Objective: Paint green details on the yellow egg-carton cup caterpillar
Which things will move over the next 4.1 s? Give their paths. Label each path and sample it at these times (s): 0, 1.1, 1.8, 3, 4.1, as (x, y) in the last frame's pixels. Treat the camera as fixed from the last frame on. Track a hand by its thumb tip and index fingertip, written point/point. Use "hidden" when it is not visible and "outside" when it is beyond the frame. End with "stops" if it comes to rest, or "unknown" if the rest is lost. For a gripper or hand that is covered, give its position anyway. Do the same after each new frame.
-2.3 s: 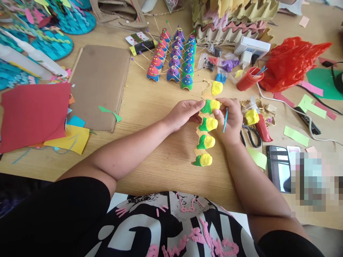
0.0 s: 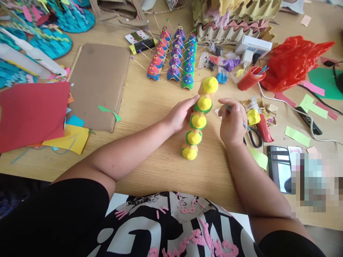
thin blue sculpting tool: (236, 116) (222, 114) (223, 114) (224, 114) (223, 117)
right hand: (235, 105)/(218, 101) (206, 113)/(212, 113) (206, 113)/(210, 114) (208, 112)/(213, 115) (206, 114)/(212, 117)

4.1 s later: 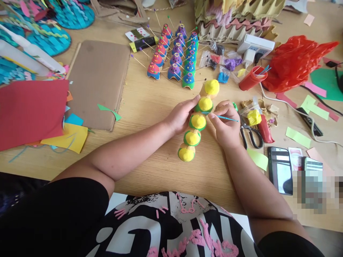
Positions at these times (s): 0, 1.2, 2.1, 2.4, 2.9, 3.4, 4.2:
yellow and green egg-carton caterpillar: (198, 121) (197, 121) (194, 119) stops
left hand: (202, 95)/(204, 101) (202, 91)/(204, 107) (196, 91)/(199, 106) (195, 91)/(200, 107) (194, 90)/(199, 106) stops

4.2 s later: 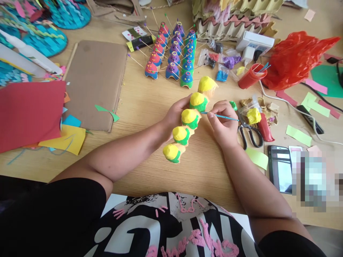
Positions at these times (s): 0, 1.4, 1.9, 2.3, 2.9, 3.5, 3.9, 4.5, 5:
yellow and green egg-carton caterpillar: (190, 119) (194, 121) (198, 122) (200, 120) (201, 120) (203, 120) stops
left hand: (192, 88)/(196, 107) (200, 88)/(206, 103) (198, 89)/(207, 103) (203, 94)/(207, 103) (203, 95)/(208, 103) (202, 93)/(209, 99) (203, 94)/(209, 104) (206, 99)/(208, 109) (206, 100)/(208, 108)

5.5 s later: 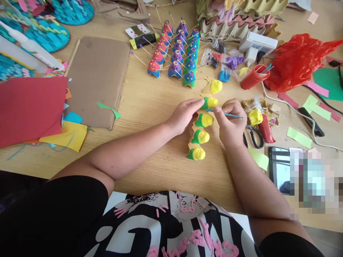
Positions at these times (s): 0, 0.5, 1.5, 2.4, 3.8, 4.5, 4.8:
thin blue sculpting tool: (228, 114) (228, 115) (227, 116) (227, 116) hidden (220, 116) (222, 115)
left hand: (207, 97)/(210, 106) (207, 97)/(210, 105) (207, 95)/(209, 105) (207, 96)/(209, 103) (195, 94)/(205, 104) (200, 94)/(208, 106) (202, 95)/(212, 105)
right hand: (214, 108)/(221, 117) (212, 108)/(220, 117) (212, 109)/(219, 116) (215, 108)/(220, 117) (229, 97)/(219, 105) (206, 112)/(206, 114) (210, 111)/(209, 113)

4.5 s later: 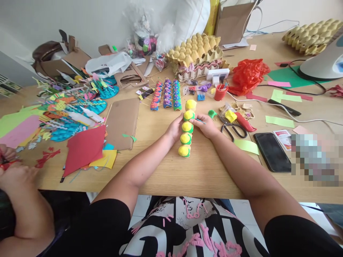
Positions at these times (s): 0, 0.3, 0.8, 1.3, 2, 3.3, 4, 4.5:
thin blue sculpting tool: (199, 121) (200, 119) hidden hidden hidden hidden (203, 108) (201, 108)
small clear bag of green clay: (212, 114) (212, 114) (212, 114) (212, 114) (212, 114) (215, 107) (198, 111) (196, 113)
left hand: (184, 112)/(191, 117) (185, 112)/(192, 115) (186, 111)/(189, 113) (189, 113)/(190, 115) (188, 110)/(191, 115) (178, 109)/(182, 111) (189, 115)/(188, 116) (186, 113)/(187, 115)
right hand: (188, 120)/(191, 122) (190, 119)/(193, 121) (196, 113)/(196, 116) (195, 113)/(194, 118) (194, 110)/(193, 115) (208, 108)/(213, 104) (193, 112)/(198, 107) (191, 115)/(196, 111)

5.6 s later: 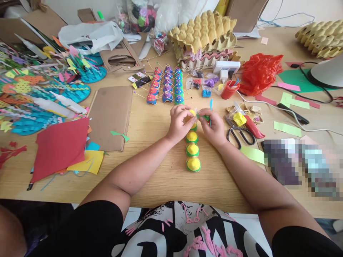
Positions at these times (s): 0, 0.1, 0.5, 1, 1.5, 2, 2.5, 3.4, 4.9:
thin blue sculpting tool: (211, 111) (211, 110) (210, 110) (215, 107) (217, 104) (217, 103) (212, 104) (208, 106) (213, 105)
left hand: (196, 117)/(192, 119) (197, 118)/(193, 120) (199, 120)/(195, 123) (193, 114)/(189, 115) (196, 117)/(194, 114) (192, 113)/(195, 112) (197, 118)/(196, 111) (196, 117)/(194, 111) (190, 112)/(185, 103)
right hand: (201, 117)/(198, 117) (199, 118)/(199, 118) (199, 119)/(199, 121) (203, 117)/(202, 120) (198, 119)/(202, 112) (203, 113)/(206, 110) (199, 117)/(201, 114) (201, 115)/(202, 113) (208, 110)/(210, 110)

